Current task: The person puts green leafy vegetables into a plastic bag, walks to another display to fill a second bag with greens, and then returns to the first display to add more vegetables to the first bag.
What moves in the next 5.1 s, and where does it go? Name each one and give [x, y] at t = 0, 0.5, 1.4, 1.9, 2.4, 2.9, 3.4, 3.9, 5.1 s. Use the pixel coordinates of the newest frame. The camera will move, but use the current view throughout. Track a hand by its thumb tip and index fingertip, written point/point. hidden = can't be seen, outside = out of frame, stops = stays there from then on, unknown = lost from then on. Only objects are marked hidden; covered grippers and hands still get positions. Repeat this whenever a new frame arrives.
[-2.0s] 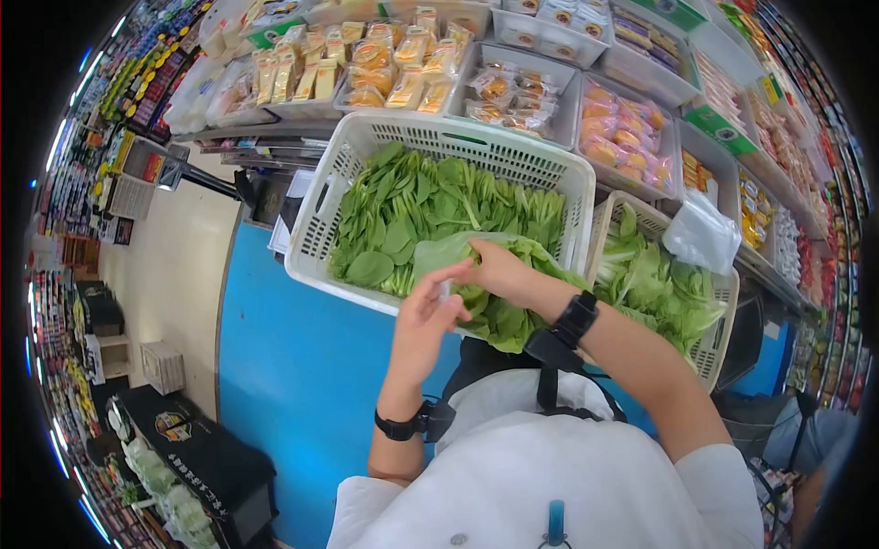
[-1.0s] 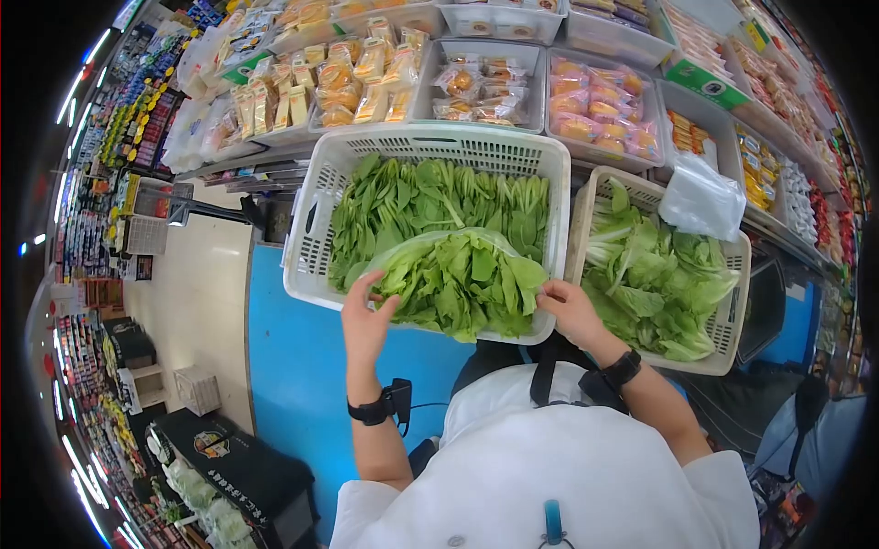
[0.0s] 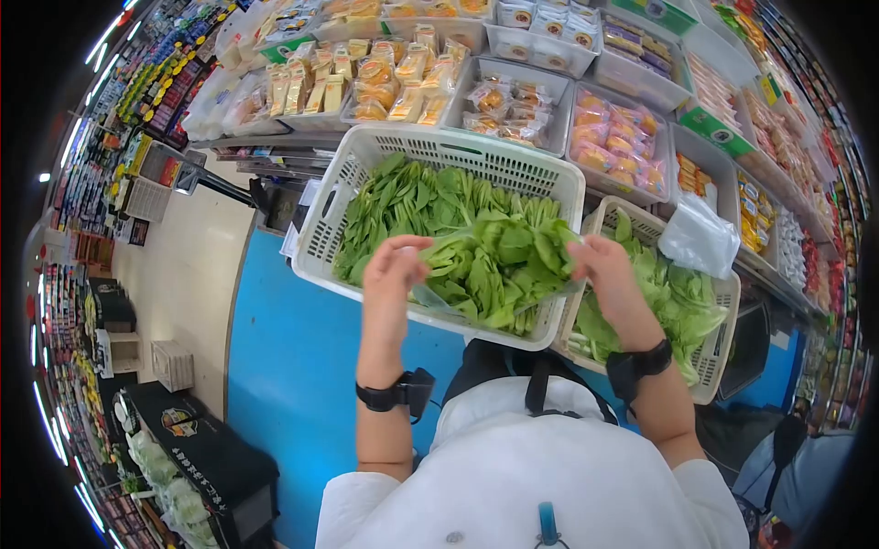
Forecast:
clear plastic bag of light green lettuce: [494, 270] [494, 282] [509, 293] [381, 318] [187, 401] [204, 385] [162, 339] [141, 321] [98, 294]
left hand: [410, 252]/[419, 245] [346, 305]/[357, 291] [432, 322]/[434, 306] [334, 330]/[336, 305] [175, 418]/[165, 408] [188, 378]/[177, 368] [182, 356]/[177, 341] [153, 333]/[151, 321] [112, 308]/[112, 298]
right hand: [574, 246]/[568, 252] [609, 231]/[597, 247] [562, 259]/[555, 267] [428, 250]/[405, 268] [160, 312]/[174, 322] [174, 368]/[180, 370] [137, 339]/[143, 343] [124, 316]/[129, 319] [81, 276]/[82, 284]

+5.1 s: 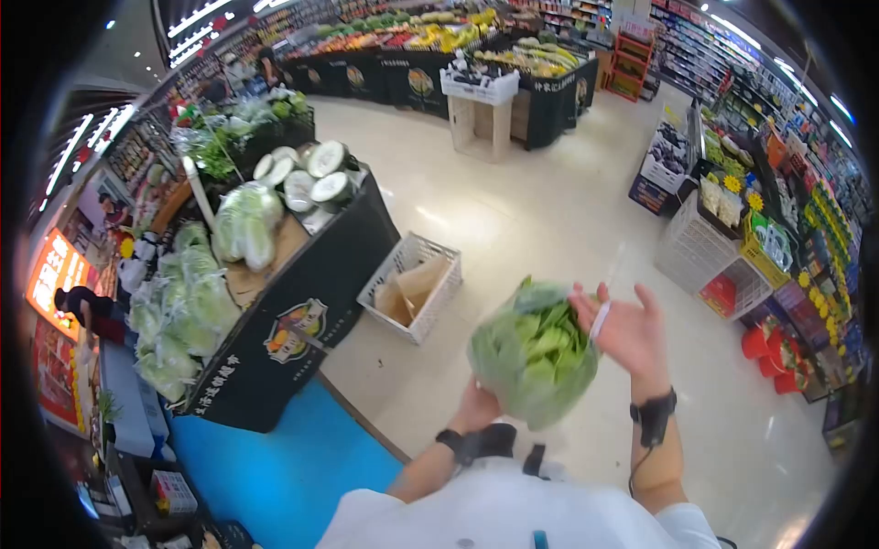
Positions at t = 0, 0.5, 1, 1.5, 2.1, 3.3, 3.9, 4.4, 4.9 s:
clear plastic bag of light green lettuce: [533, 354] [531, 189] [468, 114] [402, 57] [353, 56] [262, 60] [253, 69] [249, 77] [243, 79]
left hand: [480, 367]/[512, 365] [485, 215]/[508, 213] [450, 150]/[462, 150] [388, 116]/[395, 122] [346, 74]/[351, 76] [252, 96]/[242, 99] [238, 110]/[234, 112] [252, 97]/[251, 99] [255, 96]/[254, 97]
right hand: [638, 287]/[604, 286] [583, 134]/[565, 135] [481, 62]/[472, 67] [405, 46]/[404, 51] [342, 39]/[345, 42] [260, 54]/[260, 57] [248, 65]/[249, 67] [239, 73]/[240, 75] [229, 73]/[230, 75]

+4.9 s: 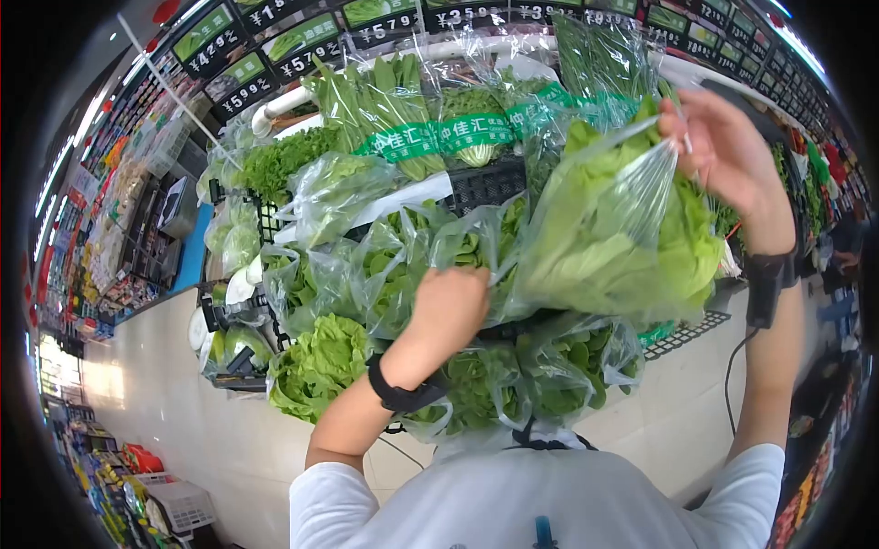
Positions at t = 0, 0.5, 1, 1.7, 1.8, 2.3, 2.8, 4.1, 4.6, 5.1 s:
clear plastic bag of light green lettuce: [621, 226] [531, 108] [454, 140] [448, 149] [454, 159] [487, 166] [542, 107] [758, 392] [732, 399] [707, 356]
clear plastic bag of round-leaved greens: [483, 258] [496, 264] [494, 266] [500, 268] [499, 272] [501, 264] [510, 258] stops
clear plastic bag of dark leafy greens: [580, 364] [580, 364] [580, 364] [580, 364] [580, 364] [580, 364] [580, 364] [609, 361] [589, 355] [568, 359]
left hand: [477, 294]/[475, 287] [489, 303]/[492, 297] [493, 311]/[500, 301] [499, 340]/[506, 329] [499, 343]/[507, 332] [499, 307]/[497, 301] [473, 250]/[472, 252] [620, 370]/[645, 356] [598, 391]/[597, 386] [546, 400]/[544, 393]
right hand: [679, 95]/[667, 107] outside [445, 9]/[448, 31] [434, 31]/[435, 57] [441, 46]/[445, 71] [512, 78]/[519, 95] outside/[563, 13] [827, 382]/[809, 376] [791, 403]/[777, 395] [778, 356]/[761, 341]

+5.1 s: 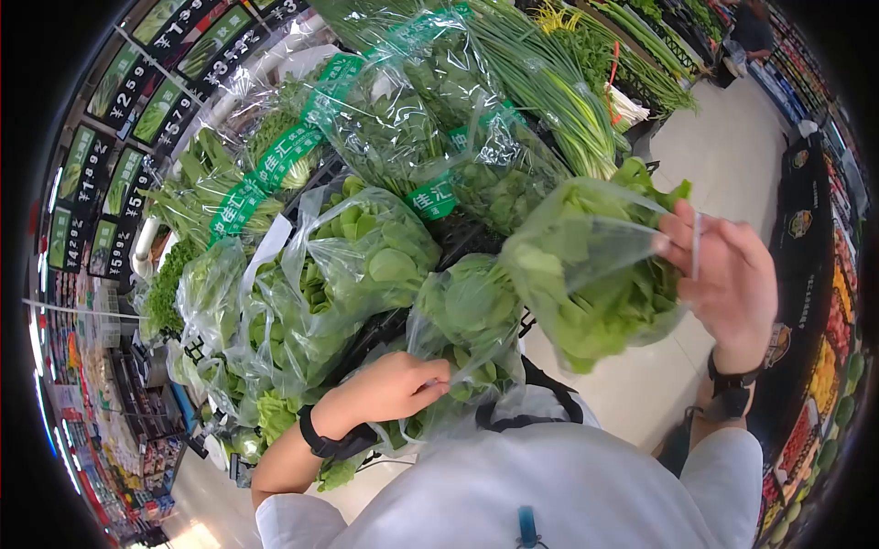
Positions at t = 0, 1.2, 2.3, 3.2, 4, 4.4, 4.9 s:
clear plastic bag of light green lettuce: [597, 265] [524, 266] [500, 271] [602, 232] [599, 245] [592, 259] [599, 266]
clear plastic bag of dark leafy greens: [467, 323] [452, 322] [453, 325] [489, 320] stops
left hand: [443, 390]/[437, 384] [416, 396]/[423, 390] [402, 355]/[403, 346] [359, 445]/[360, 450] [347, 412]/[330, 397] [440, 350]/[430, 339] [452, 364]/[445, 337]
right hand: [718, 213]/[676, 204] [568, 187]/[558, 193] [575, 185]/[548, 189] [712, 138]/[678, 130] [710, 169]/[677, 160] [705, 203]/[671, 192] [712, 235]/[679, 221]

